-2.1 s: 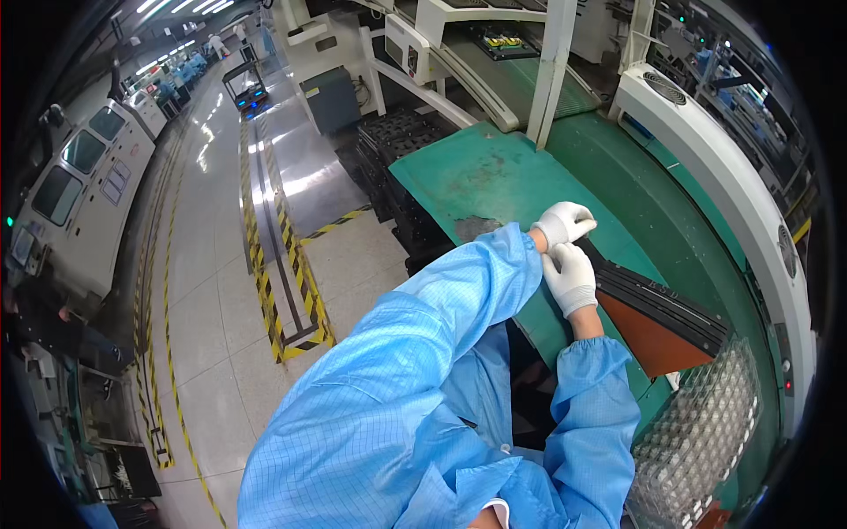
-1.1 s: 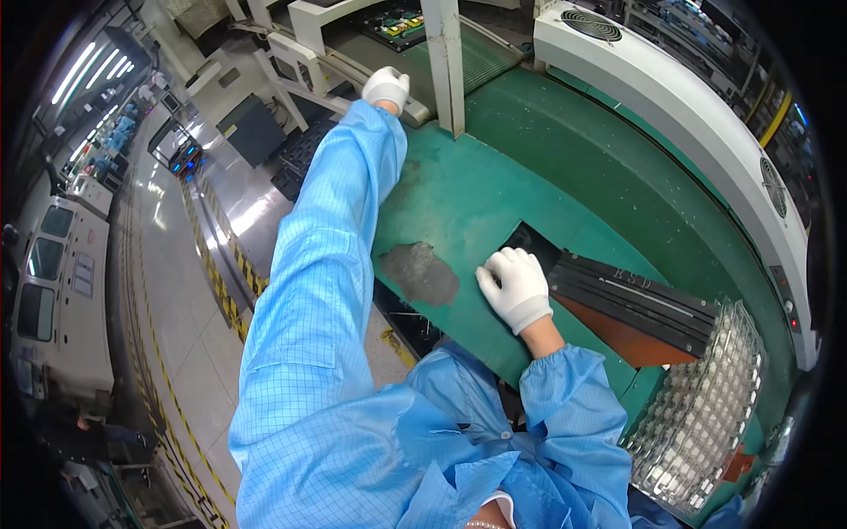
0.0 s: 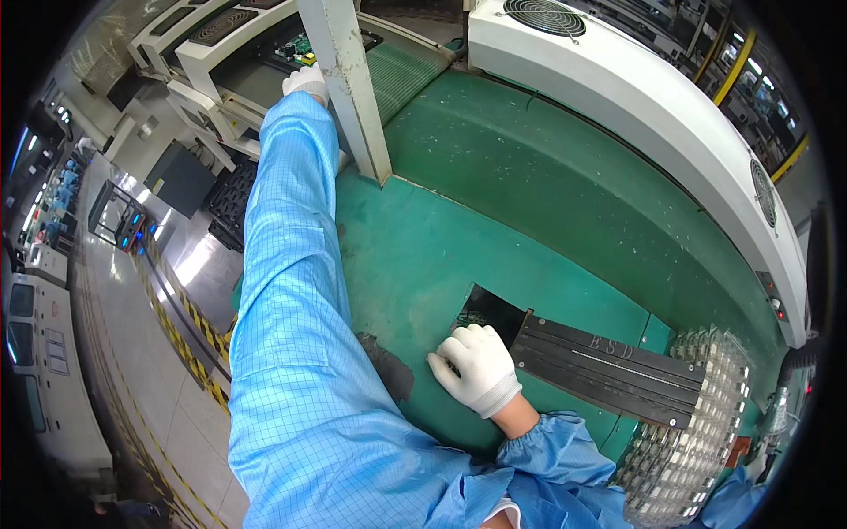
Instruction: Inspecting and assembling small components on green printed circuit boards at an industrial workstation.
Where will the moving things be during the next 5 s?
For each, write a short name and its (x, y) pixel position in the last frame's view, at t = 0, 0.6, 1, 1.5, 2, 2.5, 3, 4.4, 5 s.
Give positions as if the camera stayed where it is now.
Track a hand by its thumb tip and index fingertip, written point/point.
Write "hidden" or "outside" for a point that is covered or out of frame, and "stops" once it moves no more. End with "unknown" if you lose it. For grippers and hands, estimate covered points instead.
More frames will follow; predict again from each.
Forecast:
green printed circuit board: (299, 52) (298, 89) (302, 91) (253, 137) (285, 271) (303, 279) stops
black circuit board carrier frame: (299, 53) (291, 94) (294, 95) (242, 148) (244, 340) (258, 366) (258, 370) (294, 298) (286, 307)
left hand: (323, 75)/(319, 75) (283, 144)/(279, 136) (294, 124)/(296, 134) (229, 181)/(235, 185) (289, 342)/(301, 337) (277, 358)/(277, 325) (271, 353)/(276, 326) (296, 209)/(282, 188) (249, 260)/(243, 266)
right hand: (436, 359)/(450, 363) (422, 345)/(436, 350) (413, 339)/(428, 344) (409, 335)/(426, 338) (405, 329)/(418, 327) (328, 372)/(328, 329) (328, 370)/(327, 340) (325, 215)/(353, 190) (302, 256)/(307, 231)

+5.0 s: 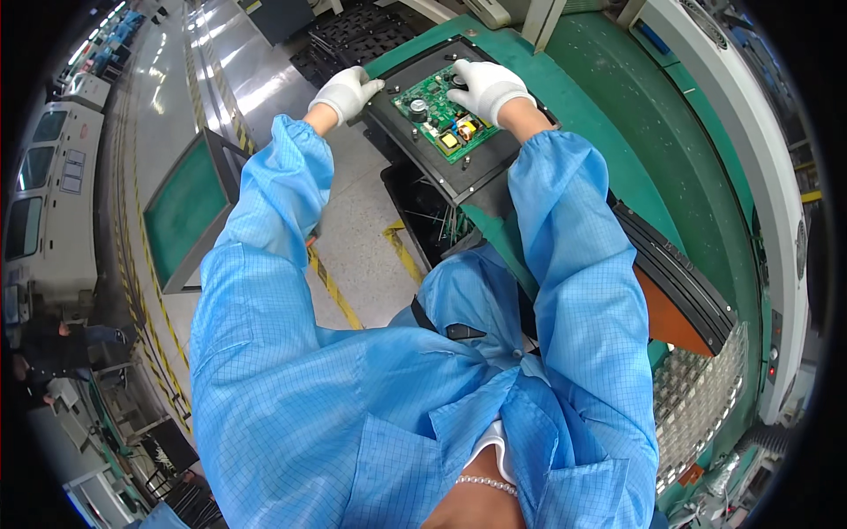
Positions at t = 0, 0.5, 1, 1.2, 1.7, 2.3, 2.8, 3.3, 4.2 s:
green printed circuit board: (446, 115) (580, 65) (618, 114) (623, 135) (607, 239) (695, 247) (714, 262) (717, 268) (609, 249)
black circuit board carrier frame: (447, 119) (346, 165) (199, 251) (202, 249) (216, 281) stops
left hand: (385, 82)/(366, 89) (272, 208)/(262, 172) (209, 283)/(195, 282) (199, 277)/(197, 299) (567, 216)/(615, 138) (684, 230)/(688, 214) (709, 251)/(712, 235) (718, 262)/(719, 244) (608, 205)/(605, 193)
right hand: (451, 95)/(461, 79) (609, 57)/(635, 46) (643, 111)/(670, 110) (640, 125)/(665, 125) (590, 210)/(572, 203) (584, 291)/(576, 281) (576, 296)/(572, 284) (575, 297)/(571, 285) (620, 282)/(618, 250)

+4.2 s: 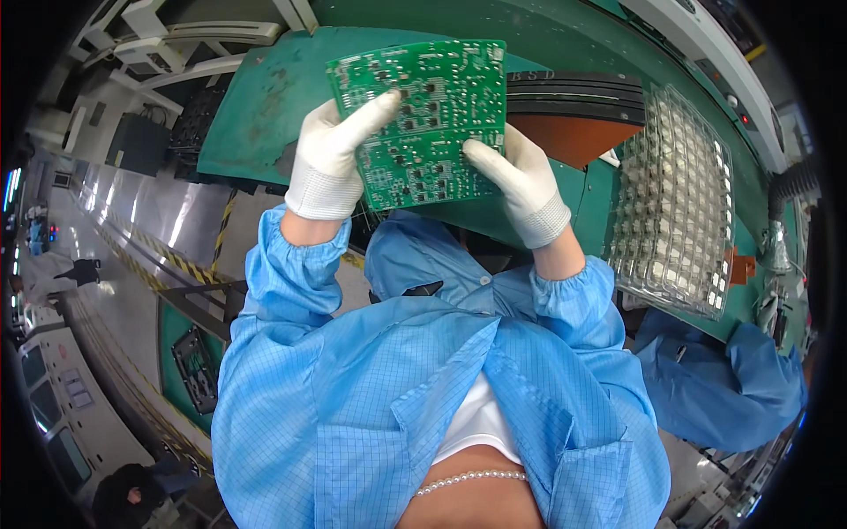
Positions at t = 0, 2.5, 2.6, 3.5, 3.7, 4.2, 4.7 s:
green printed circuit board: (421, 123) (506, 147) (503, 150) (470, 160) (468, 164) (471, 184) (471, 181)
small white display component: hidden hidden hidden hidden (734, 243) (528, 158) (526, 154)
left hand: (385, 92)/(395, 85) (482, 153)/(487, 133) (472, 155)/(477, 137) (449, 175)/(448, 153) (455, 175)/(451, 157) (472, 203)/(461, 142) (472, 206)/(458, 142)
right hand: (476, 142)/(466, 119) (500, 223)/(487, 223) (495, 258)/(494, 248) (730, 241)/(736, 230) (731, 252)/(736, 241) (525, 177)/(537, 153) (524, 171)/(539, 147)

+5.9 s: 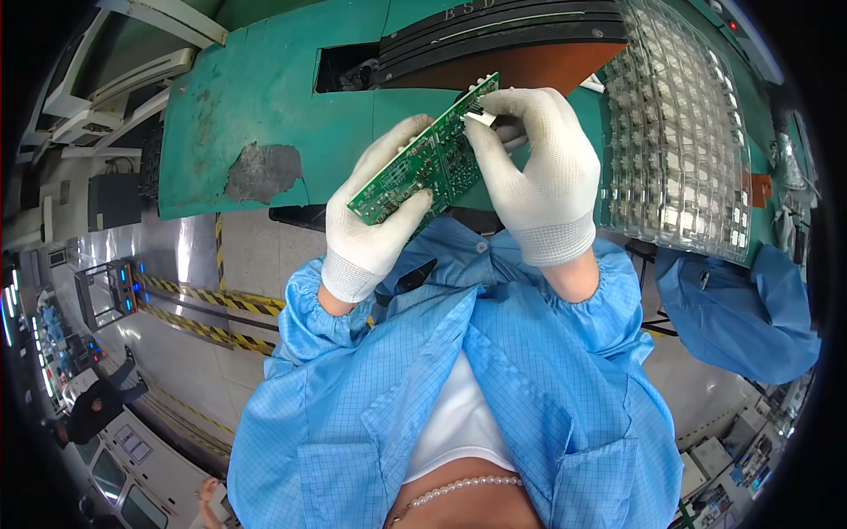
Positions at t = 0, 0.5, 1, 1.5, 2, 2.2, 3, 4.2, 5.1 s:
green printed circuit board: (426, 156) (423, 157) (426, 181) (366, 135) (352, 133) (334, 138) (352, 128) (327, 129) (311, 126)
small white display component: (480, 115) (475, 111) (470, 133) (378, 83) (352, 73) (332, 78) (356, 61) (348, 68) (343, 72)
small white display component: hidden hidden hidden hidden hidden (752, 180) (734, 138) (384, 130) (301, 131)
left hand: (430, 201)/(404, 124) (434, 199)/(399, 121) (411, 211)/(399, 131) (340, 156)/(333, 121) (318, 160)/(321, 136) (301, 166)/(304, 145) (318, 149)/(315, 122) stops
right hand: (479, 126)/(490, 105) (471, 129)/(492, 94) (481, 159)/(484, 120) (653, 227)/(674, 182) (735, 200)/(736, 183) (760, 193)/(759, 178) (744, 170)/(742, 142) (386, 132)/(389, 119) (309, 148)/(306, 111)

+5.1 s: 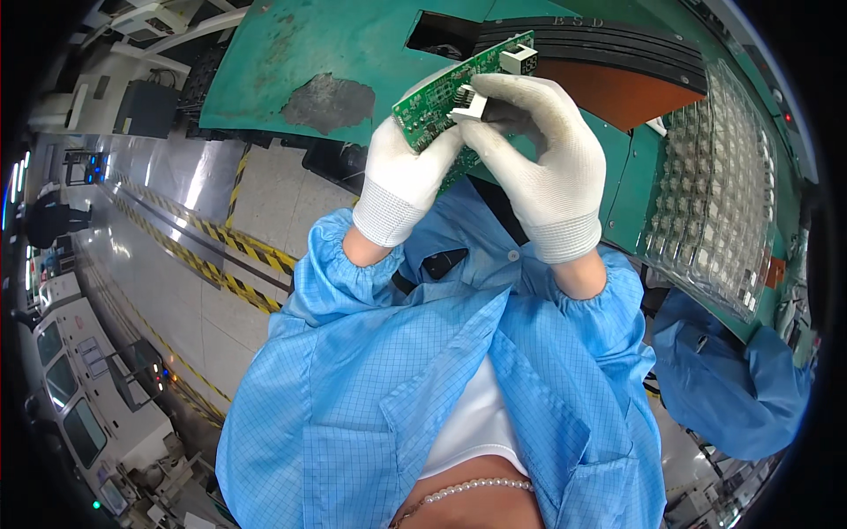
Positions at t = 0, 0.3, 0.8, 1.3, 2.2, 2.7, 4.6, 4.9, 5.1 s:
green printed circuit board: (457, 99) (454, 89) (448, 87) (442, 89) (427, 101) (376, 43) outside hidden hidden
small white display component: (519, 60) (511, 56) (500, 56) (485, 55) (466, 46) outside hidden hidden hidden
small white display component: (467, 103) (450, 101) (441, 97) (417, 101) (397, 81) (320, 13) hidden hidden hidden
left hand: (463, 130)/(460, 94) (453, 129)/(448, 82) (441, 129)/(438, 81) (424, 127)/(427, 74) (406, 114)/(405, 79) (338, 40)/(352, 23) outside unknown
right hand: (470, 127)/(481, 83) (453, 120)/(465, 79) (443, 122)/(456, 77) (421, 119)/(427, 83) (427, 125)/(453, 65) (498, 254)/(499, 240) (547, 302)/(541, 287) (559, 300)/(558, 284) (564, 276)/(566, 264)

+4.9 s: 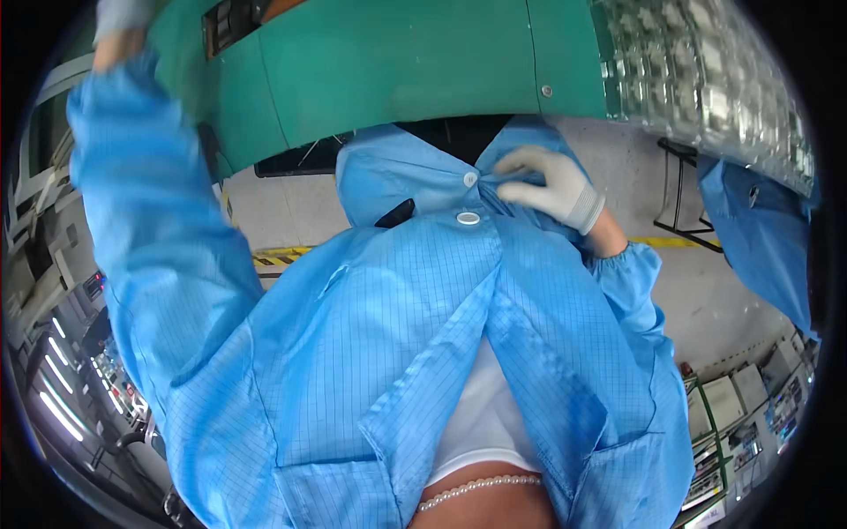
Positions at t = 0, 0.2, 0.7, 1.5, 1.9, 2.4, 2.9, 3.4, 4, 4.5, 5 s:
right hand: (504, 193)/(502, 171) (502, 159)/(501, 143) (496, 146)/(492, 124) (520, 128)/(522, 109) (533, 136)/(536, 119) (565, 113)/(572, 97) (511, 91)/(512, 73) (498, 115)/(510, 104) (458, 115)/(458, 60) (545, 15)/(471, 24) (569, 27)/(586, 48)

